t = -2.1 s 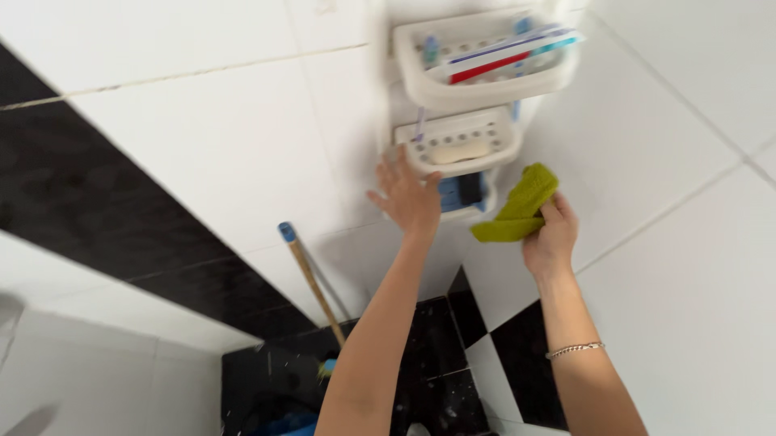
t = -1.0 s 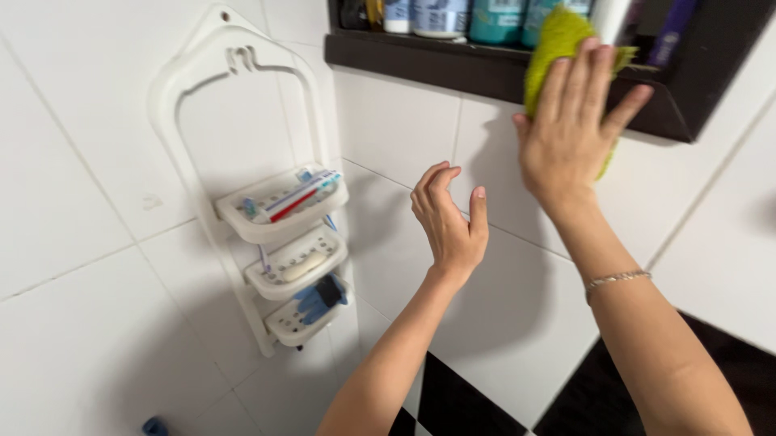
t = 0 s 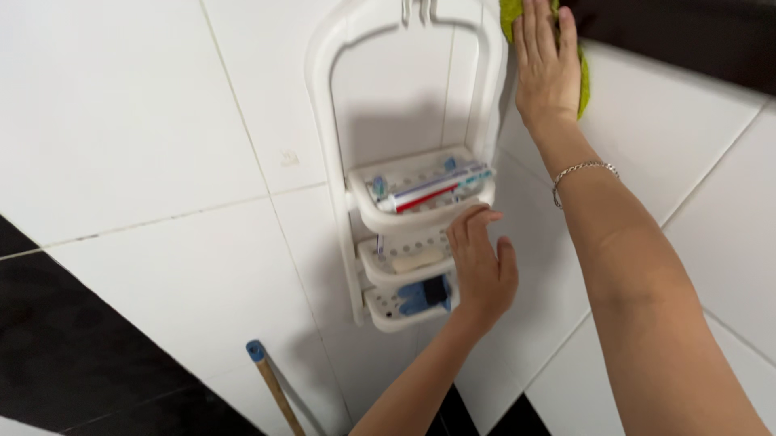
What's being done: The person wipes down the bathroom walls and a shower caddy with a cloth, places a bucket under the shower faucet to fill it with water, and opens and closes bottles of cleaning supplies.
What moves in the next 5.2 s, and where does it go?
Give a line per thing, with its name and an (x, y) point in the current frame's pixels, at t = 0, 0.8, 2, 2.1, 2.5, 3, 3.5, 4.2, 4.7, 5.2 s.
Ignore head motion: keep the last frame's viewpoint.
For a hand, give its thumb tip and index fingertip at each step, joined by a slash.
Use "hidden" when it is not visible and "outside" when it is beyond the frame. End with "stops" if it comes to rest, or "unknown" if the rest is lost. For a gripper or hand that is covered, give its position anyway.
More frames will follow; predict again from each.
lime green cloth: (533, 24) outside outside outside outside outside outside outside outside outside
left hand: (501, 242)/(496, 215) (507, 398)/(502, 374) outside outside outside outside outside outside outside unknown
right hand: (526, 67)/(517, 16) outside outside outside outside outside outside outside outside outside

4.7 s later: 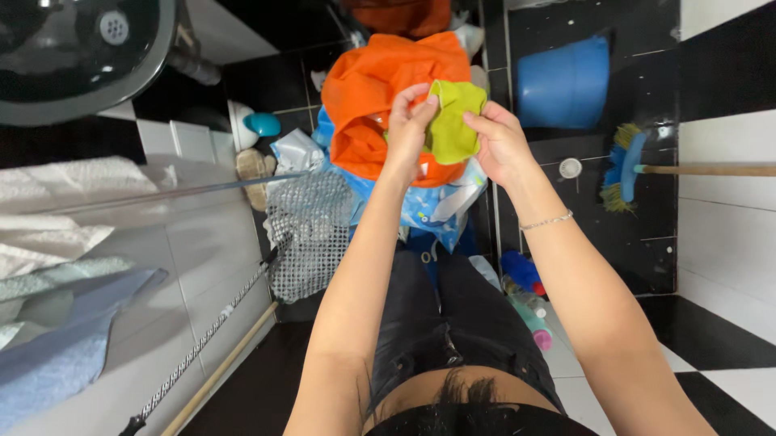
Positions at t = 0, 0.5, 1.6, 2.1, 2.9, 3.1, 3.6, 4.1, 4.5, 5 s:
lime green cloth: (455, 120) (409, 80) (373, 129) stops
blue plastic bucket: (563, 84) (563, 84) (563, 84) (563, 84) (575, 48) (591, 49) (618, 71) (618, 58) (599, 58) (597, 50)
left hand: (434, 100)/(430, 88) (363, 107)/(358, 103) (471, 102)/(461, 95) (546, 99)/(527, 76) (548, 96)/(536, 75) (552, 94)/(540, 74) (560, 91)/(552, 70) stops
right hand: (468, 114)/(459, 102) (415, 75)/(417, 56) (527, 112)/(531, 104) (585, 95)/(594, 91) (582, 69)/(605, 67) (578, 78)/(589, 87) (569, 116)/(583, 120) (588, 98)/(601, 94) (590, 83)/(599, 81) (607, 72)/(610, 79)

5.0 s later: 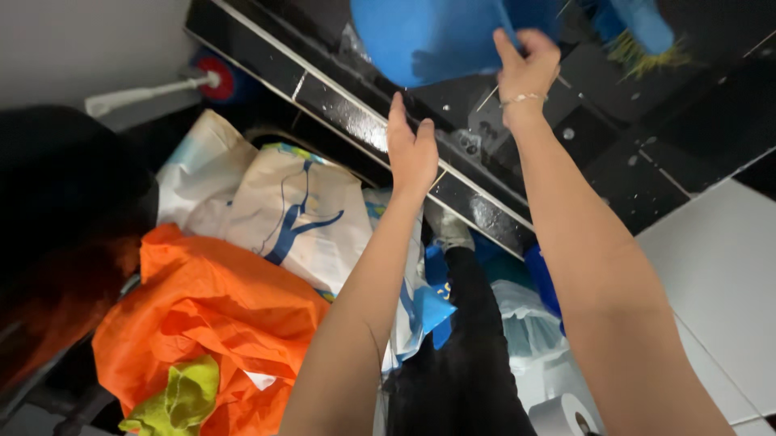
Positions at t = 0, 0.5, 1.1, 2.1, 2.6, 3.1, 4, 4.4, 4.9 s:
blue plastic bucket: (443, 34) (425, 33) (438, 16) outside hidden hidden hidden hidden hidden
left hand: (427, 118)/(395, 91) (428, 102)/(389, 82) (412, 97)/(386, 76) (388, 111)/(370, 79) outside unknown
right hand: (497, 34)/(510, 39) (504, 44)/(455, 59) (434, 34)/(444, 42) (459, 58)/(476, 11) unknown

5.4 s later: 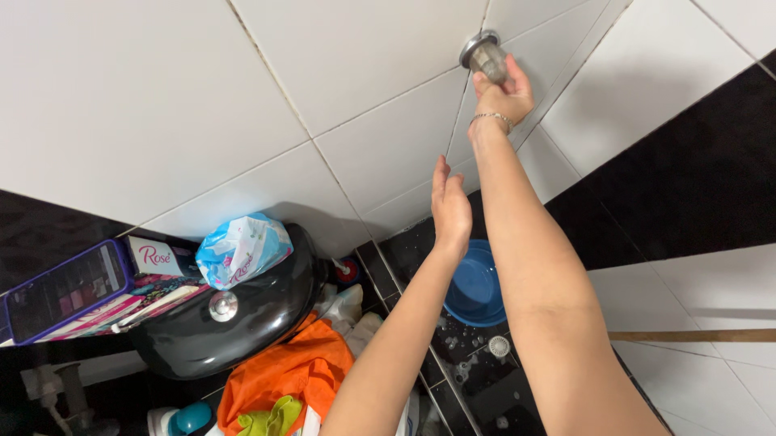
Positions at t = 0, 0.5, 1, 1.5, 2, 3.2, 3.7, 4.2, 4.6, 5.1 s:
left hand: (455, 177)/(439, 157) (459, 175)/(442, 155) (459, 174)/(442, 154) (458, 176)/(442, 155) (458, 177)/(443, 155) (450, 187)/(436, 167) (461, 300)/(449, 276) outside outside outside
right hand: (477, 79)/(508, 55) (481, 88)/(512, 65) (482, 88)/(511, 65) (482, 90)/(511, 68) (484, 92)/(513, 69) (464, 116)/(531, 95) (473, 316)/(471, 320) outside outside outside

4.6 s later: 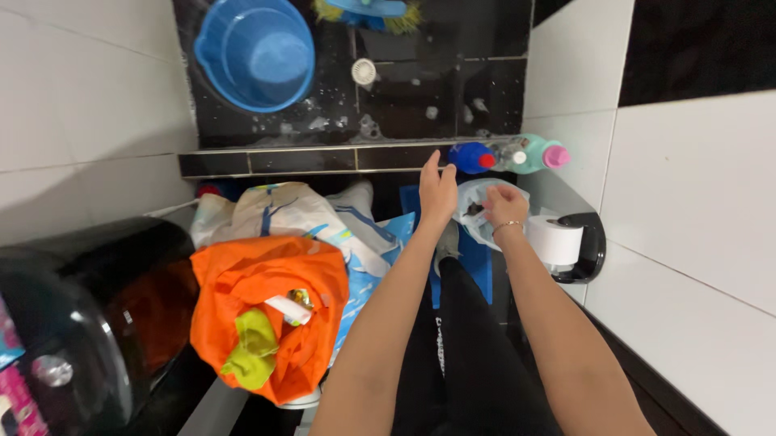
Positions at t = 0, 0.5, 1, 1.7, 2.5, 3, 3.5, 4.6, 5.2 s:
clear plastic bottle: (508, 153) (508, 153) (506, 145) (442, 107) (255, 167) (246, 146) (249, 131) (274, 162) (388, 211)
small white bottle cap: (519, 156) (519, 156) (522, 150) (471, 102) (216, 150) (203, 40) (240, 41) (274, 128) (416, 197)
left hand: (449, 166)/(436, 152) (466, 174)/(455, 161) (474, 173)/(465, 155) (480, 126)/(432, 84) (286, 164)/(238, 144) (256, 127)/(224, 129) (239, 101)/(232, 115) (301, 168)/(267, 139) (411, 224)/(396, 191)
right hand: (490, 188)/(493, 188) (510, 166)/(528, 150) (516, 158)/(521, 146) (466, 110)/(472, 92) (236, 147)/(209, 140) (225, 53)/(192, 37) (259, 59)/(233, 44) (289, 139)/(264, 117) (417, 205)/(416, 187)

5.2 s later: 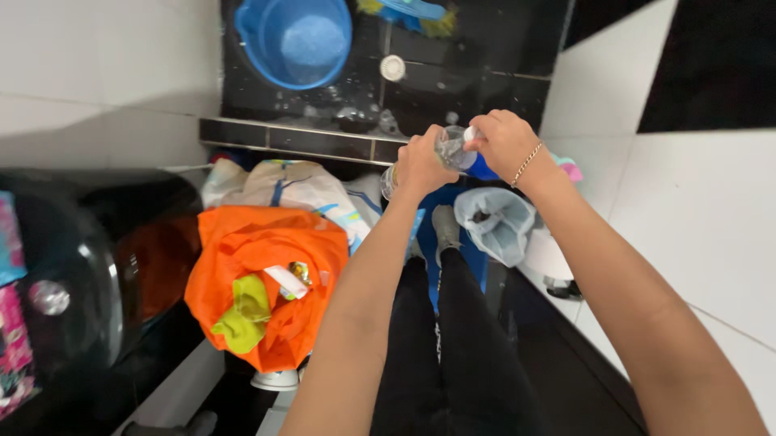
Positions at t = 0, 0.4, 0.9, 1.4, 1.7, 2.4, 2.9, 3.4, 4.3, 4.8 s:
clear plastic bottle: (434, 157) (522, 143) (536, 124) (581, 118) (542, 144) (529, 147) (525, 157) (525, 157) (525, 157) hidden
small white bottle cap: (470, 134) (571, 134) (599, 129) (620, 125) (565, 147) (543, 155) (540, 161) (540, 161) (540, 161) hidden
mint green bottle with pink cap: (561, 167) (561, 167) (561, 167) (561, 167) (561, 167) (561, 167) (561, 167) (572, 150) (433, 78) (304, 43)
left hand: (454, 174)/(444, 139) (527, 166)/(528, 128) (562, 141)/(574, 108) (549, 143)/(568, 102) (518, 167)/(527, 126) (510, 175)/(511, 137) (508, 176)/(504, 140) (507, 166)/(500, 138) (425, 75)/outside outside/(220, 5)
right hand: (469, 145)/(471, 126) (563, 142)/(557, 123) (606, 115)/(613, 141) (593, 127)/(610, 124) (549, 155)/(561, 143) (533, 165)/(542, 152) (541, 187)/(552, 183) (559, 159)/(573, 151) (436, 117)/(430, 81) (315, 81)/(314, 43)

